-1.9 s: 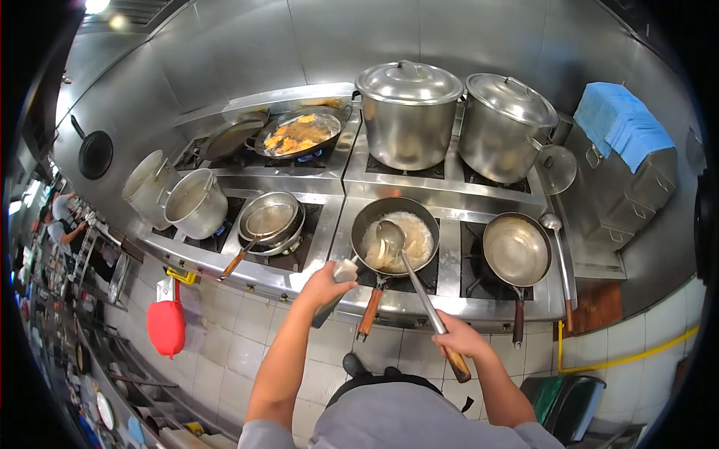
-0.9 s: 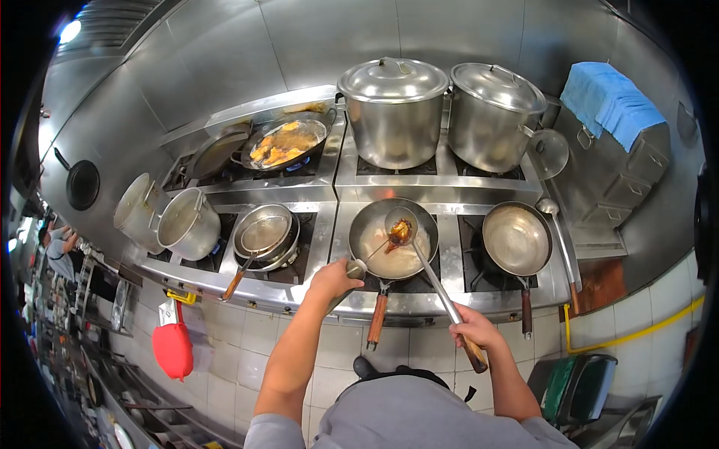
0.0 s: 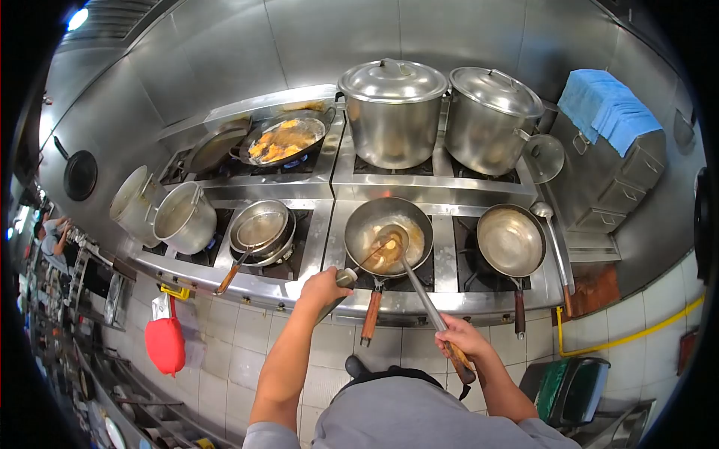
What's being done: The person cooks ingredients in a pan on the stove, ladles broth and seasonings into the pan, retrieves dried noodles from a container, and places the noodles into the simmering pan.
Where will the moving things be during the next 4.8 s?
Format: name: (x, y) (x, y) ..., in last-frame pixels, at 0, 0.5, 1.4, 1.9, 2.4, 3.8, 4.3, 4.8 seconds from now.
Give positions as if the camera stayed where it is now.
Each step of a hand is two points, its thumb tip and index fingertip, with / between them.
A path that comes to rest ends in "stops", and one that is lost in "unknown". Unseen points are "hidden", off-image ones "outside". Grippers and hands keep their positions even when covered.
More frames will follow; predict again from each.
long steel ladle with wooden handle: (430, 306) (444, 287) (418, 281) hidden hidden (403, 313) (431, 291) (424, 300)
translucent squeeze bottle of amber sauce: (335, 291) (339, 299) outside outside hidden hidden hidden hidden
dark sauce squeeze bottle: hidden hidden hidden outside outside hidden (271, 371) (330, 300)
left hand: (351, 292)/(335, 276) (356, 297)/(336, 279) outside unknown
right hand: (437, 333)/(429, 316) (449, 317)/(453, 287) (413, 302)/(418, 286) unknown

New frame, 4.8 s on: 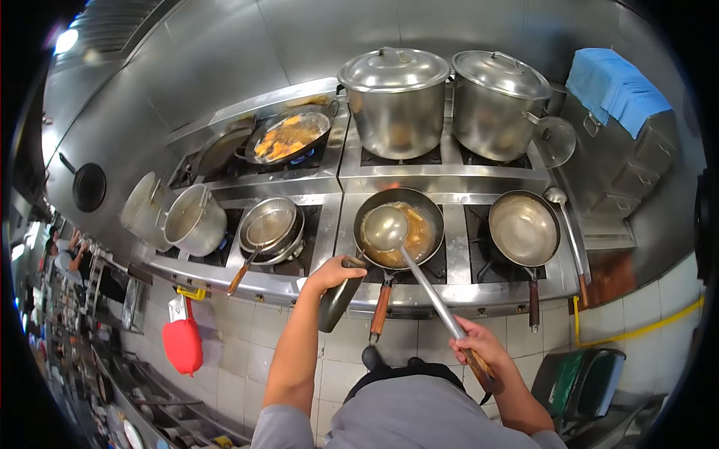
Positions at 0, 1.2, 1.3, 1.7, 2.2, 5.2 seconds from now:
long steel ladle with wooden handle: (434, 295) (441, 292) (443, 291) (455, 265) (441, 292) hidden
dark sauce squeeze bottle: (339, 296) (343, 284) (343, 284) (335, 330) (306, 404) outside
left hand: (364, 271)/(355, 261) (371, 265)/(356, 255) (368, 266)/(352, 248) (341, 314)/(321, 300) (299, 390)/(279, 384) unknown
right hand: (457, 343)/(448, 311) (462, 334)/(454, 308) (464, 332)/(455, 306) (467, 303)/(466, 272) (451, 314)/(442, 302) (380, 296)/(379, 303)

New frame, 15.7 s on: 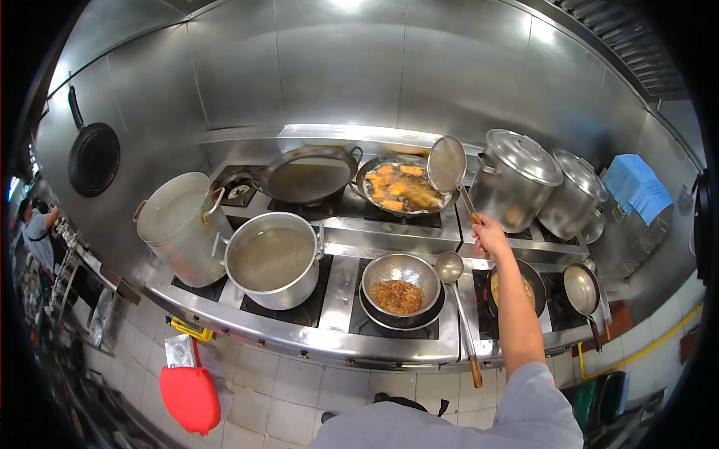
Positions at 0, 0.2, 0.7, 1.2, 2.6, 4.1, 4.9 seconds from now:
mesh skimmer with wooden handle: (448, 168) (452, 171) (433, 221) (403, 293) hidden hidden hidden
left hand: outside/(291, 448) (284, 448)/(286, 448) outside (271, 418)/(270, 418) outside outside outside
right hand: (475, 224)/(472, 214) (478, 224)/(474, 215) (450, 304)/(449, 291) (419, 346)/(408, 340) outside outside outside

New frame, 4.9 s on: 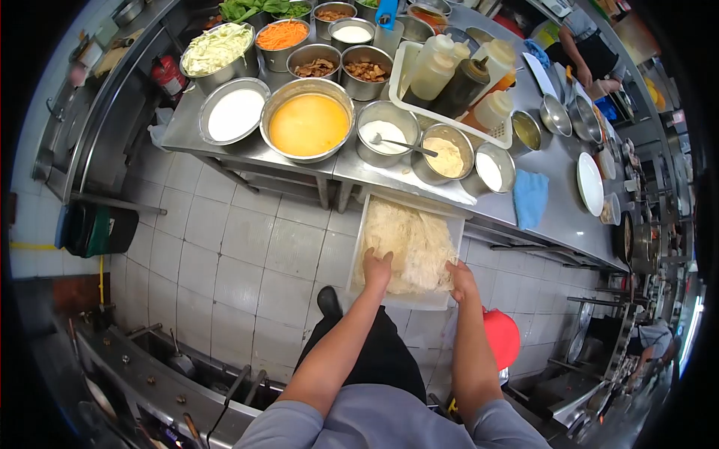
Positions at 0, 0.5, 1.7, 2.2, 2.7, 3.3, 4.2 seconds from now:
bunch of dried noodles: (411, 249) (431, 250) (404, 242) (412, 244) (405, 249) stops
left hand: (392, 249)/(375, 246) (434, 246)/(423, 243) (389, 240)/(389, 240) (410, 241)/(406, 241) (393, 266)/(395, 260) (391, 264)/(393, 258) (395, 249)/(390, 247)
right hand: (446, 259)/(442, 253) (464, 275)/(453, 270) (405, 267)/(420, 235) (441, 260)/(437, 234) (437, 260)/(435, 248) (416, 296)/(417, 269) (425, 287)/(425, 268)

